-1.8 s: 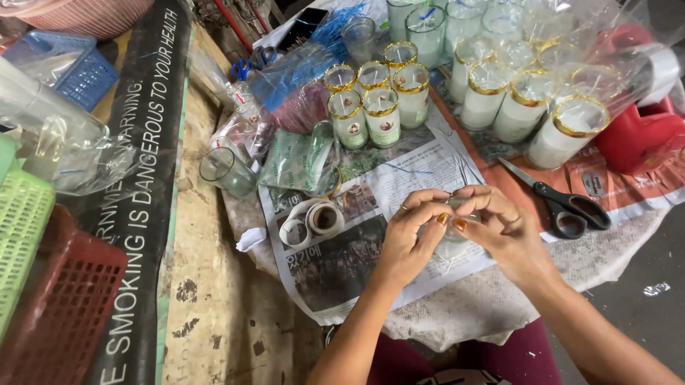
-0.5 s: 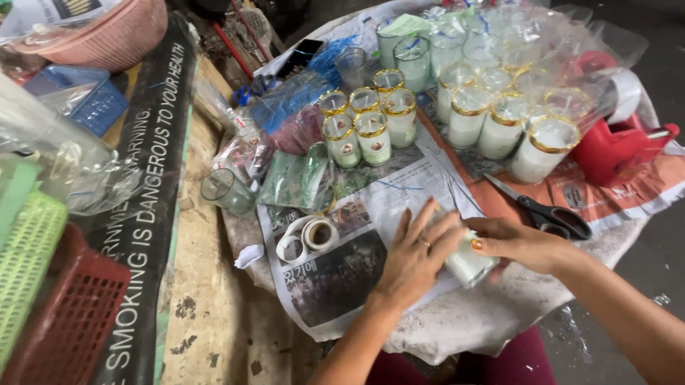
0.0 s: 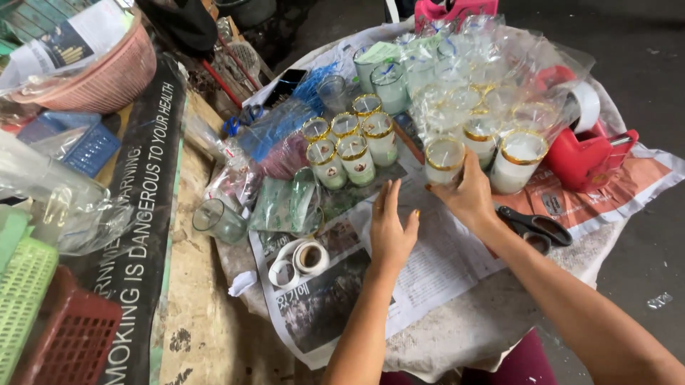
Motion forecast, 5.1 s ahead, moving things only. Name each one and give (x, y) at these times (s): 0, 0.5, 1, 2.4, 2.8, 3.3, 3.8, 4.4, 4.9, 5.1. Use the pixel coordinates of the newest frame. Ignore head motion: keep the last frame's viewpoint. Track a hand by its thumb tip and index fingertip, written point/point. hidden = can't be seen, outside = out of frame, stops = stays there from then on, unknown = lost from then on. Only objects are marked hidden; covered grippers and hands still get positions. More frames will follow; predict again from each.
gold-rimmed glass candle: (380, 140) (380, 140) (380, 140) (380, 139) (390, 152) (417, 225) stops
green-printed pack of plastic bags: (284, 205) (284, 205) (284, 205) (284, 205) (284, 205) (284, 205) (277, 208) (274, 207) (258, 183) (249, 169)
left hand: (416, 213)/(399, 180) (324, 211)/(374, 172) (326, 217)/(382, 175) (385, 149)/(377, 133) (397, 155)/(392, 149) (401, 227)/(398, 203) (313, 211)/(320, 214) (307, 227)/(309, 222) (218, 185)/(222, 180) (217, 163)/(229, 167)
right hand: (429, 186)/(455, 150) (415, 195)/(413, 179) (400, 222)/(394, 211) (471, 198)/(470, 200) (472, 186)/(462, 185) (459, 194)/(449, 191) (448, 201)/(442, 198) (444, 205)/(438, 203) stops

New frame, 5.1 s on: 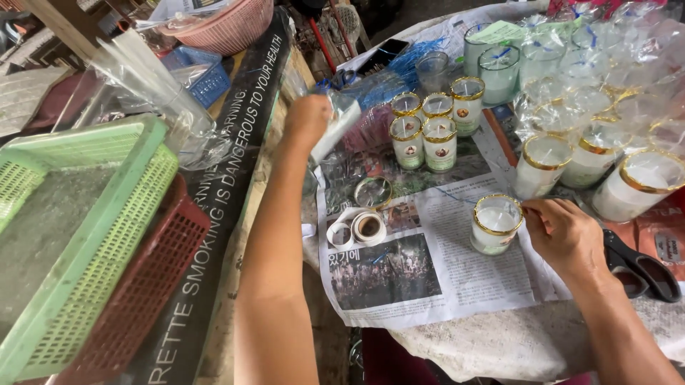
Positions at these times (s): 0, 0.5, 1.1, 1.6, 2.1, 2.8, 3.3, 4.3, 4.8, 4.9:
gold-rimmed glass candle: (496, 225) (496, 225) (496, 225) (496, 225) (496, 225) (496, 225) (496, 225) (535, 203) (490, 242) (487, 232)
green-printed pack of plastic bags: (336, 128) (332, 132) (344, 175) stops
clear plastic bag: hidden hidden (334, 117) (401, 236) (476, 266) (475, 267) (453, 267) (479, 248) (474, 224) (468, 221)
left hand: (311, 116)/(321, 122) (310, 90)/(318, 97) (302, 61)/(304, 71) (391, 228)/(392, 248) (472, 303)/(441, 316) (477, 332)/(462, 324) (422, 268)/(433, 263) (457, 268)/(473, 244) (475, 258)/(481, 218) (478, 250)/(488, 211)
right hand: (530, 212)/(524, 207) (533, 212)/(526, 206) (537, 213)/(533, 207) (509, 283)/(499, 277) (514, 288)/(516, 295) (523, 265)/(518, 256) (466, 310)/(480, 307) (527, 223)/(587, 172) (484, 262)/(503, 214) (475, 250)/(491, 200)

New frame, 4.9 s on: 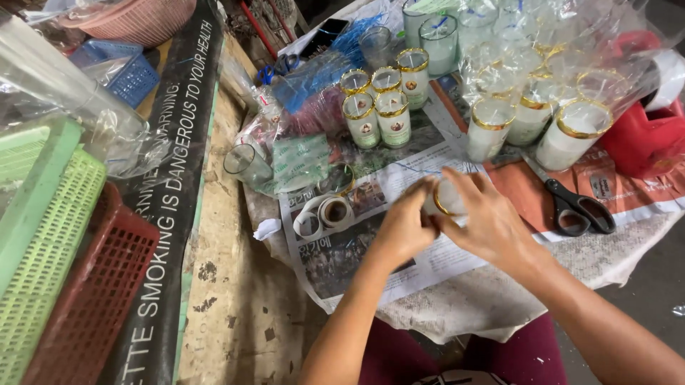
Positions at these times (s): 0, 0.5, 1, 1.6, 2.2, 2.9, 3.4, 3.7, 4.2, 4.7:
gold-rimmed glass candle: (445, 200) (424, 197) (433, 197) (430, 196) (433, 209) (409, 172) (453, 210) (451, 217) (452, 212) (455, 213)
clear plastic bag: (427, 192) (425, 202) (428, 174) (433, 167) (466, 159) (405, 165) (437, 211) (436, 218) (437, 213) (453, 213)
left hand: (440, 219)/(444, 179) (399, 207)/(389, 171) (379, 152)/(382, 104) (389, 161)/(388, 162) (484, 192)/(451, 166) (404, 97)/(408, 114) (370, 199)/(384, 208) (379, 221)/(391, 223) (363, 207)/(366, 208) (432, 210)/(427, 208)
right hand: (437, 220)/(445, 169) (457, 198)/(443, 171) (483, 156)/(469, 130) (473, 156)/(492, 161) (524, 125)/(525, 124) (462, 187)/(462, 181) (520, 172)/(511, 175) (501, 201)/(503, 188) (516, 193)/(513, 195) (514, 201)/(516, 198)

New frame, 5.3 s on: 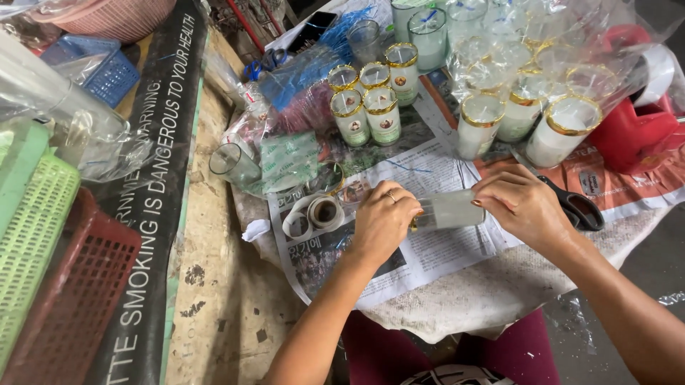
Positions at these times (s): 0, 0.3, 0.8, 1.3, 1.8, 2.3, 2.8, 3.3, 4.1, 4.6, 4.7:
gold-rimmed glass candle: (447, 211) (449, 214) (449, 215) (463, 220) (463, 220) (451, 215) (452, 212) (452, 211) (454, 217) (447, 218) (447, 218)
clear plastic bag: (445, 211) (447, 214) (447, 215) (463, 220) (463, 220) (454, 214) (455, 212) (455, 210) (454, 217) (447, 218) (447, 218)
left hand: (417, 210)/(417, 207) (413, 210)/(407, 215) (404, 210)/(425, 199) (453, 222)/(449, 208) (447, 247)/(446, 206) (436, 238)/(432, 198) (438, 236)/(435, 197) (435, 235)/(435, 196) (437, 237)/(435, 200) (434, 242)/(421, 204) (436, 244)/(422, 204)
right hand: (473, 201)/(479, 204) (478, 204)/(487, 206) (487, 194)/(483, 206) (488, 194)/(490, 210) (506, 194)/(502, 203) outside/(684, 113) outside/(684, 143) (551, 196)/(542, 193) (459, 194)/(455, 182) outside outside

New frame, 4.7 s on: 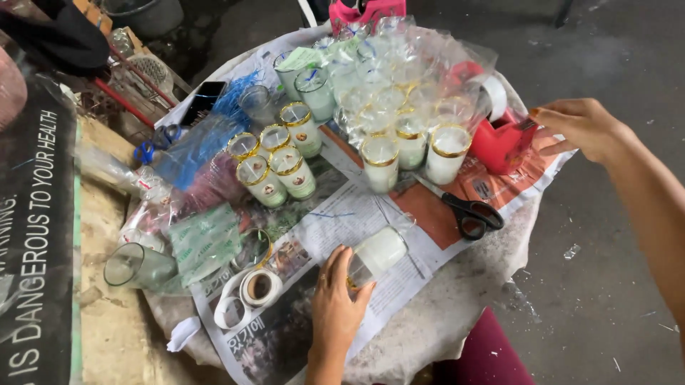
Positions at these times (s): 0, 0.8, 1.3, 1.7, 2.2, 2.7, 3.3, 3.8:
gold-rimmed glass candle: (375, 256) (374, 253) (366, 260) (363, 264) (371, 261) (393, 235) (378, 264) (380, 268)
clear plastic bag: (375, 256) (374, 253) (364, 261) (360, 265) (371, 258) (394, 232) (377, 261) (378, 264)
left hand: (373, 283)/(348, 250) (371, 279)/(348, 248) (370, 277)/(342, 248) (376, 281)/(328, 242) (374, 284)/(328, 234) (399, 224)/(385, 211) (365, 239)/(372, 220) (366, 272)/(372, 242)
right hand: (533, 113)/(531, 117) (527, 145)/(527, 145) (383, 266)/(372, 266) (352, 257)/(348, 249) (345, 230)/(341, 228) (400, 272)/(397, 255) (376, 281)/(357, 281) (380, 254)/(380, 260)

